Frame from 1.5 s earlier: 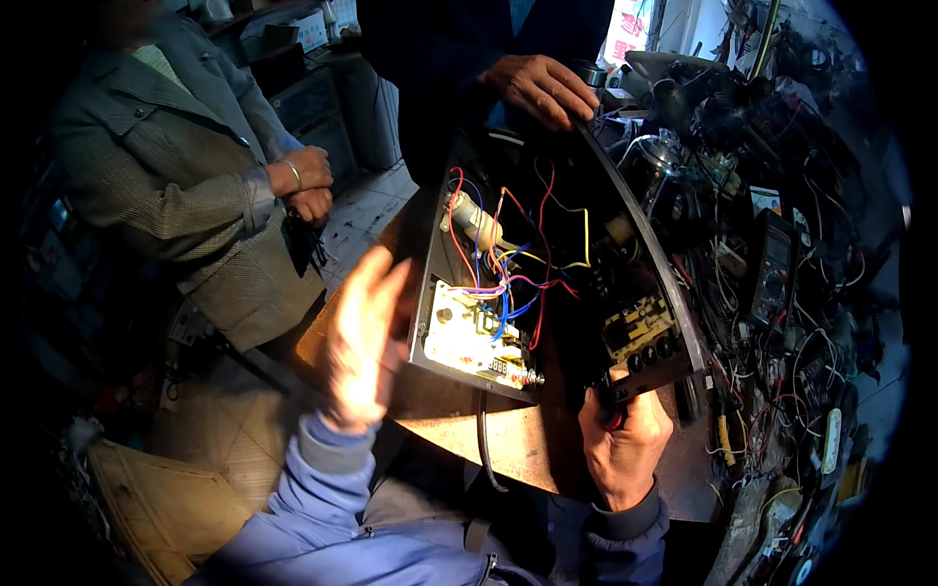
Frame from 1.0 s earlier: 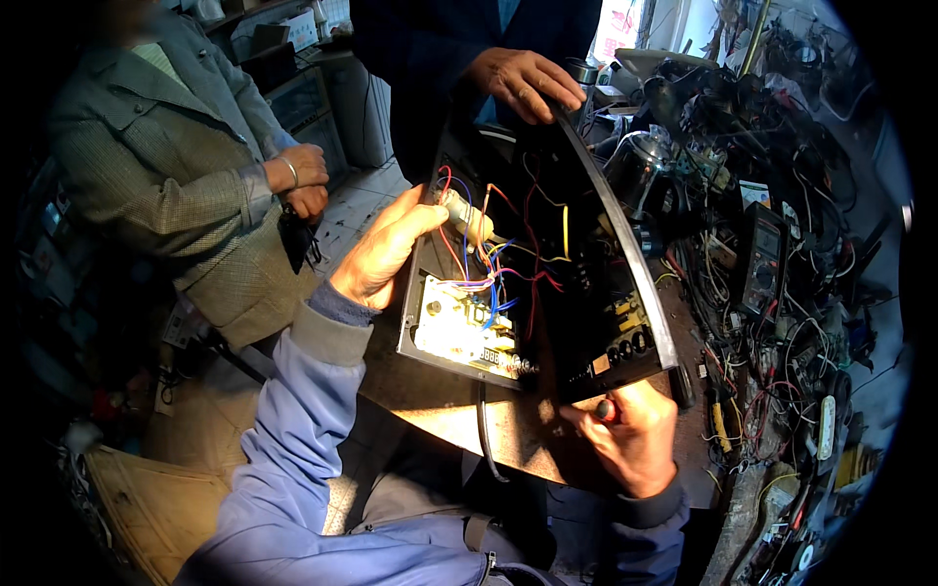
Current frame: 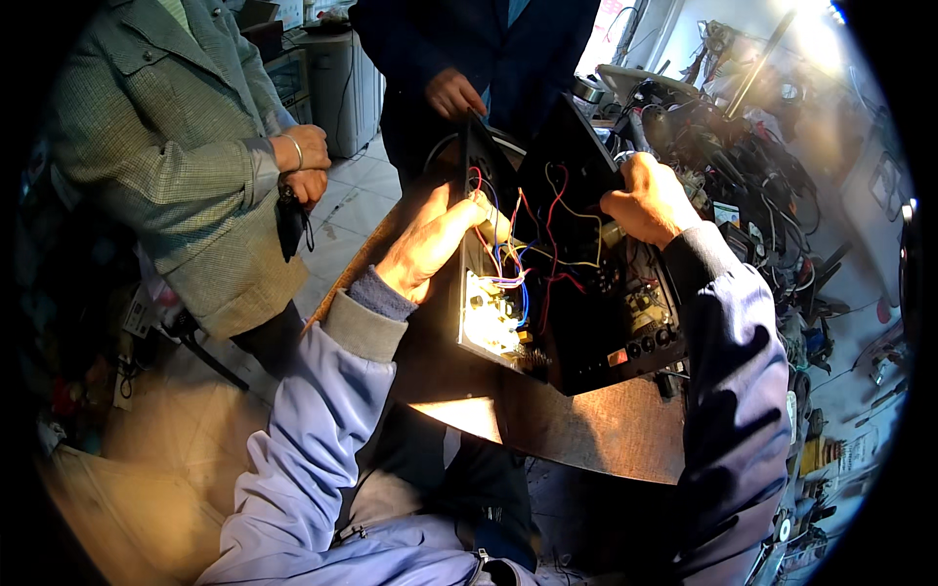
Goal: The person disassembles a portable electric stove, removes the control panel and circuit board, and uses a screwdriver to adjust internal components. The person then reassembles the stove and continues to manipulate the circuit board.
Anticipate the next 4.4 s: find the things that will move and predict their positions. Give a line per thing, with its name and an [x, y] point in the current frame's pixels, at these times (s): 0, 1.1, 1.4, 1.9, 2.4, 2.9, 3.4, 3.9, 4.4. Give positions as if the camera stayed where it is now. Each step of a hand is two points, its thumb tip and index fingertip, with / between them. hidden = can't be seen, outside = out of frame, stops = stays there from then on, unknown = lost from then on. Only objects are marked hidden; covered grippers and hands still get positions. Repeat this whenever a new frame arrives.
black glass stove top panel: [601, 249] [556, 185] [518, 215] [540, 260] [540, 267] [542, 269] [564, 282] stops
black plastic stove base: [498, 256] [534, 293] [537, 305] [532, 344] [521, 350] [542, 360] [549, 362] [552, 361] [543, 366]
circuit board with display: [498, 322] [551, 363] [555, 357] [542, 370] [533, 356] [547, 361] [549, 361] [548, 362] [543, 369]
left hand: [487, 215]/[504, 211] [494, 257]/[501, 250] [480, 261]/[497, 246] [474, 279]/[476, 263] [453, 269]/[456, 259] [434, 340]/[447, 331] [510, 392]/[514, 367] [508, 378]/[509, 352] [526, 409]/[534, 391]
right hand: [622, 200]/[634, 188] [608, 216]/[614, 204] [596, 266]/[598, 261] [588, 308]/[588, 304] [551, 326]/[576, 307] [554, 338]/[584, 297] [707, 319]/[721, 314] [693, 433]/[707, 425] [653, 298]/[645, 317]

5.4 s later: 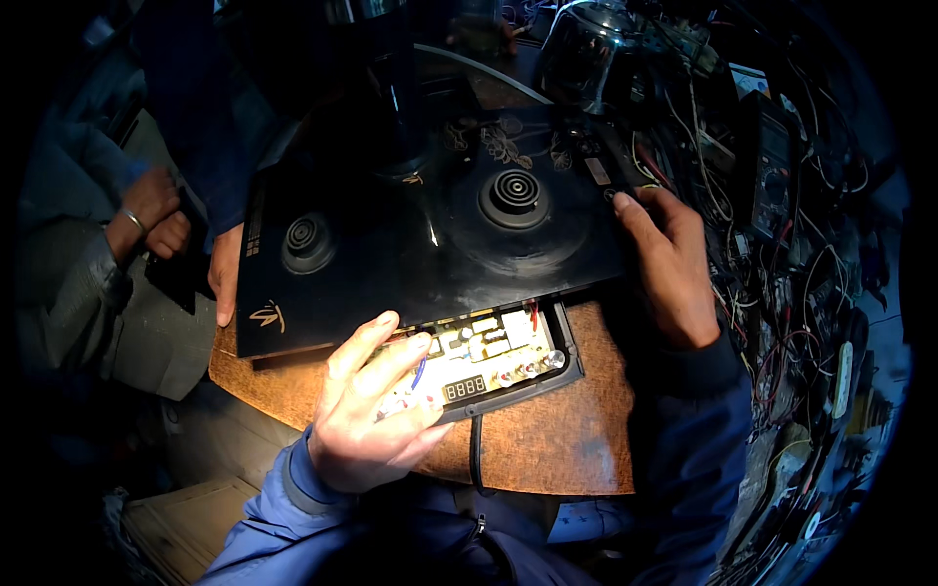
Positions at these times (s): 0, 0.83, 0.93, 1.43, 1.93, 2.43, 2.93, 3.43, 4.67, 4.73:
black plastic stove base: [476, 359] [480, 353] [477, 354] [469, 376] [469, 363] [467, 359] [467, 366] [456, 365] [459, 356] [459, 357]
red-handled screwdriver: hidden [705, 427] [711, 434] [717, 401] [699, 323] [702, 302] [681, 320] [606, 237] [546, 300] [552, 304]
left hand: [439, 415]/[429, 405] [438, 413]/[426, 401] [437, 415]/[435, 397] [418, 422]/[410, 410] [422, 413]/[410, 410] [421, 422]/[399, 416] [425, 420]/[400, 413] [413, 414]/[403, 410] [412, 412]/[410, 405] [413, 412]/[409, 405]
right hand: [628, 195]/[630, 200] [699, 438]/[715, 426] [713, 443]/[727, 429] [751, 404]/[819, 307] [656, 299]/[733, 261] [657, 284]/[719, 243] [623, 305]/[694, 260] [578, 248]/[603, 195] [557, 268]/[593, 275] [554, 271]/[587, 270]

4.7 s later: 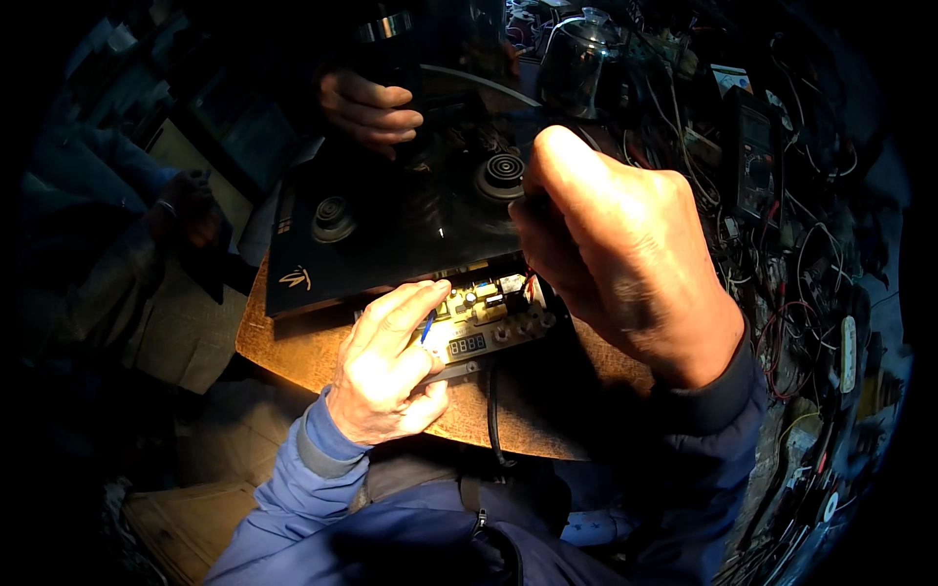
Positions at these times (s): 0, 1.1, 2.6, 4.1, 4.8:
red-handled screwdriver: [542, 242] [586, 205] [585, 218] [593, 200] [702, 177]
left hand: [429, 370]/[426, 360] [436, 370]/[429, 358] [429, 375]/[398, 354] [362, 336]/[364, 330] [357, 336]/[360, 329]
right hand: [541, 212]/[562, 201] [572, 202]/[581, 173] [568, 213]/[578, 174] [568, 199]/[576, 143] [675, 170]/[690, 131]

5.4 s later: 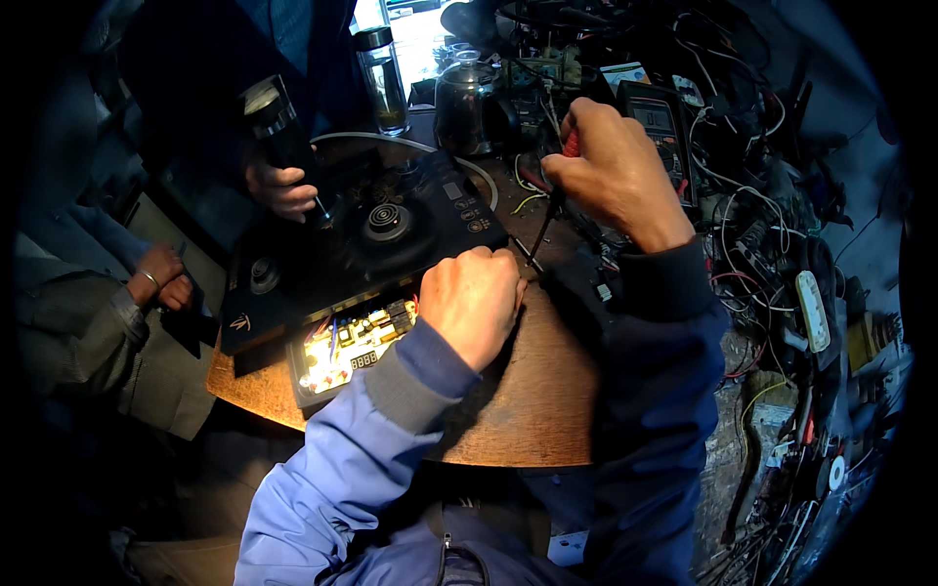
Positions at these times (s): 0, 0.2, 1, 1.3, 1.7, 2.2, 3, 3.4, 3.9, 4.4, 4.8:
black glass stove top panel: [352, 246] [352, 246] [352, 246] [352, 246] [352, 246] [352, 246] [352, 246] [352, 246] [354, 239] [332, 211] [329, 167]
circuit board with display: [356, 343] [356, 343] [367, 344] [368, 341] [366, 337] [370, 335] [359, 292] [358, 290] [373, 330] [381, 325] [406, 304]
red-handled screwdriver: [561, 173] [553, 173] [573, 164] [545, 198] hidden hidden hidden hidden hidden [507, 216] [507, 216]
left hand: [516, 282]/[497, 280] [520, 275]/[506, 277] [328, 388]/[311, 357] [337, 384]/[325, 366] [325, 375]/[315, 368] [322, 370]/[312, 361] [302, 309]/[278, 276] [299, 310]/[283, 286] [257, 343]/[243, 290] [218, 263]/[191, 241] [210, 222]/[178, 194]
right hand: [555, 162]/[580, 149] [548, 164]/[577, 150] [567, 171]/[586, 144] [564, 192]/[584, 170] [440, 324]/[449, 293] [452, 329]/[424, 302] [423, 266]/[435, 234] [421, 273]/[426, 265] [446, 310]/[442, 300] [452, 306]/[451, 295] [479, 282]/[469, 269]

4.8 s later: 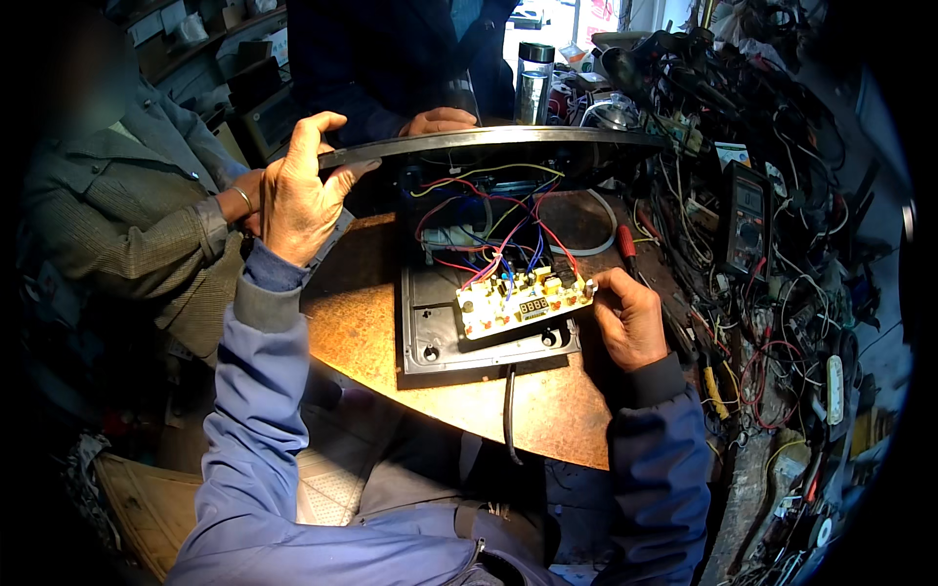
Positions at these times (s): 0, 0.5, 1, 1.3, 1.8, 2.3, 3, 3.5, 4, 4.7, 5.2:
black glass stove top panel: [491, 154] [475, 144] [479, 149] [468, 139] [476, 161] [482, 167] stops
circuit board with display: [526, 302] [529, 280] [522, 286] [525, 276] [528, 319] [520, 320] [510, 309] [503, 305] stops
left hand: [367, 160]/[341, 119] [363, 125]/[359, 130] [358, 140]/[361, 162] [346, 127]/[350, 167] [355, 136]/[351, 181] [400, 264]/[386, 225] [463, 356]/[443, 280] [457, 345]/[433, 269] [460, 344]/[434, 270] [455, 345]/[432, 270] [453, 347]/[431, 271]
right hand: [599, 299]/[597, 285] [590, 287]/[588, 264] [593, 284]/[583, 272] [597, 261]/[596, 254] [593, 289]/[589, 287] [585, 308]/[581, 296] [570, 319]/[573, 298] [569, 324]/[569, 280] [569, 331]/[569, 281] stops

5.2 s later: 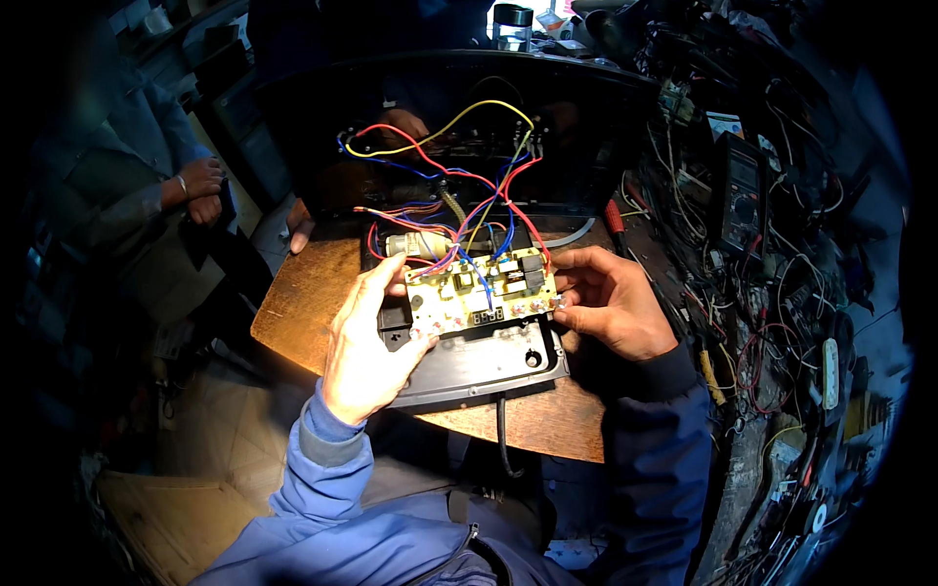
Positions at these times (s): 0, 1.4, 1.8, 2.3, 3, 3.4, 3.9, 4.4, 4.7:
circuit board with display: [482, 292] [485, 293] [482, 294] [464, 288] [482, 279] [487, 252] [481, 244] stops
left hand: [431, 337]/[403, 255] [429, 336]/[405, 259] [426, 336]/[405, 252] [404, 320]/[387, 245] [422, 313]/[393, 267] [417, 225]/[421, 252] [418, 208]/[435, 240] [410, 216]/[432, 243] [407, 215]/[429, 245]
right hand: [558, 316]/[551, 266] [562, 316]/[553, 264] [556, 314]/[549, 264] [541, 316]/[538, 270] [572, 286]/[564, 257] [564, 240]/[559, 252] [560, 240]/[549, 252] stops

